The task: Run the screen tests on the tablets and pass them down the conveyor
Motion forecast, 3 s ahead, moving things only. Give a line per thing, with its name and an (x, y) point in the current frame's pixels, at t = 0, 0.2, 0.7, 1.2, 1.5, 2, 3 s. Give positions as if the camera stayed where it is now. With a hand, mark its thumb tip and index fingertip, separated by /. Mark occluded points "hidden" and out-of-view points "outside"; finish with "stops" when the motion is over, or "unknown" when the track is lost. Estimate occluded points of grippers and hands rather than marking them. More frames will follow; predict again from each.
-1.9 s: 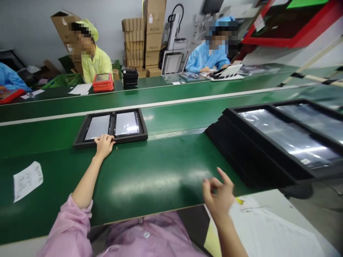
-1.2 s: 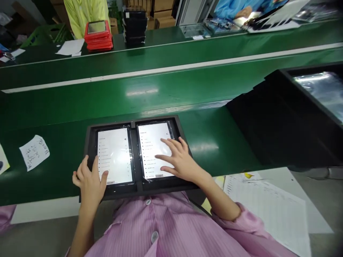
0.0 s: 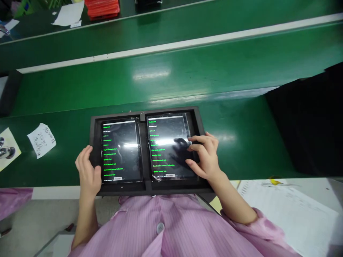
left hand: (98, 165)/(91, 147) (111, 168)/(106, 149) (107, 167)/(105, 153) (140, 141)/(134, 133) (135, 143)/(129, 136) (127, 130)/(128, 125) (124, 119)/(128, 119)
right hand: (185, 160)/(185, 150) (175, 158)/(174, 146) (171, 165)/(170, 144) (171, 126)/(170, 116) (173, 129)/(172, 121) (192, 114)/(180, 118) (175, 112)/(184, 115)

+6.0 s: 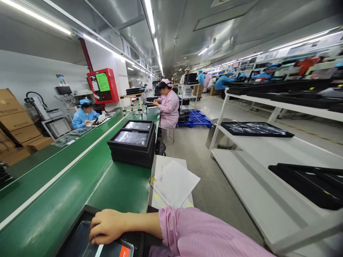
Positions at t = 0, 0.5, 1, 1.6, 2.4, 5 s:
black foam tray holding two tablets: (94, 246) (94, 246) (94, 246) (94, 246) (94, 246) outside
right hand: (90, 248)/(91, 239) (102, 229)/(97, 231) (97, 224)/(93, 229) (100, 232)/(97, 242) (107, 219)/(98, 223) unknown

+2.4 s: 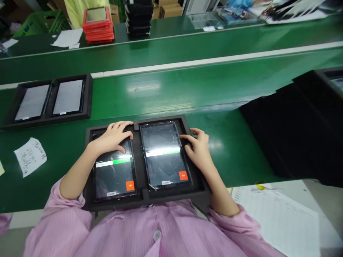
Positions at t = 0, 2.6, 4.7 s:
black foam tray holding two tablets: (141, 161) (119, 154) hidden
black foam tray holding two tablets: (50, 101) (50, 101) (103, 96)
left hand: (124, 149)/(130, 140) (132, 134)/(133, 127) (108, 119)/(103, 111)

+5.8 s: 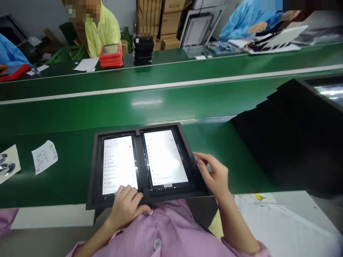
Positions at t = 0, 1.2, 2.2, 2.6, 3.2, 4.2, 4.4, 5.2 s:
left hand: (146, 202)/(137, 195) (116, 185)/(108, 164) (112, 178)/(101, 163) (109, 153)/(104, 142) (108, 154)/(102, 141) (104, 170)/(93, 155) (103, 171)/(90, 155) (109, 177)/(110, 164)
right hand: (195, 161)/(189, 156) (165, 176)/(161, 167) (166, 173)/(162, 165) (167, 172)/(163, 165) (168, 171)/(163, 164) (166, 179)/(159, 168) (168, 176)/(162, 167) (165, 173)/(161, 160)

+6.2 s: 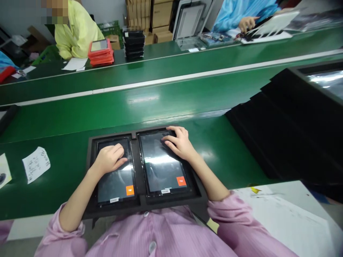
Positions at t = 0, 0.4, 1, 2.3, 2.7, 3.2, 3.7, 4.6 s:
black foam tray holding two tablets: (140, 170) (140, 170) (140, 170) (131, 176) (135, 171) (138, 168) stops
left hand: (127, 158)/(120, 158) (125, 157)/(122, 155) (116, 141)/(117, 139) (119, 148)/(113, 139) (116, 140)/(114, 141) (128, 147)/(125, 139) (129, 160)/(127, 136) (130, 164)/(130, 143)
right hand: (163, 141)/(161, 139) (171, 135)/(165, 134) (168, 132)/(169, 132) (157, 142)/(166, 131) (162, 140)/(168, 132) (180, 158)/(173, 156) (191, 159)/(175, 153) (181, 153)/(174, 148)

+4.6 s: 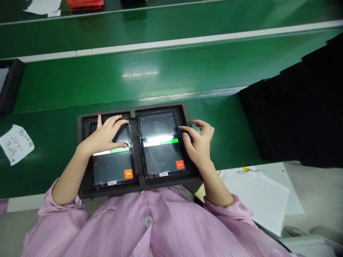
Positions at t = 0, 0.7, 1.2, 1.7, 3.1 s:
left hand: (128, 146)/(128, 123) (126, 132)/(130, 131) (123, 127)/(129, 121) (93, 124)/(97, 123) unknown
right hand: (186, 135)/(178, 129) (185, 138)/(178, 122) (184, 137)/(177, 122) (184, 137)/(177, 122) (182, 134)/(176, 119)

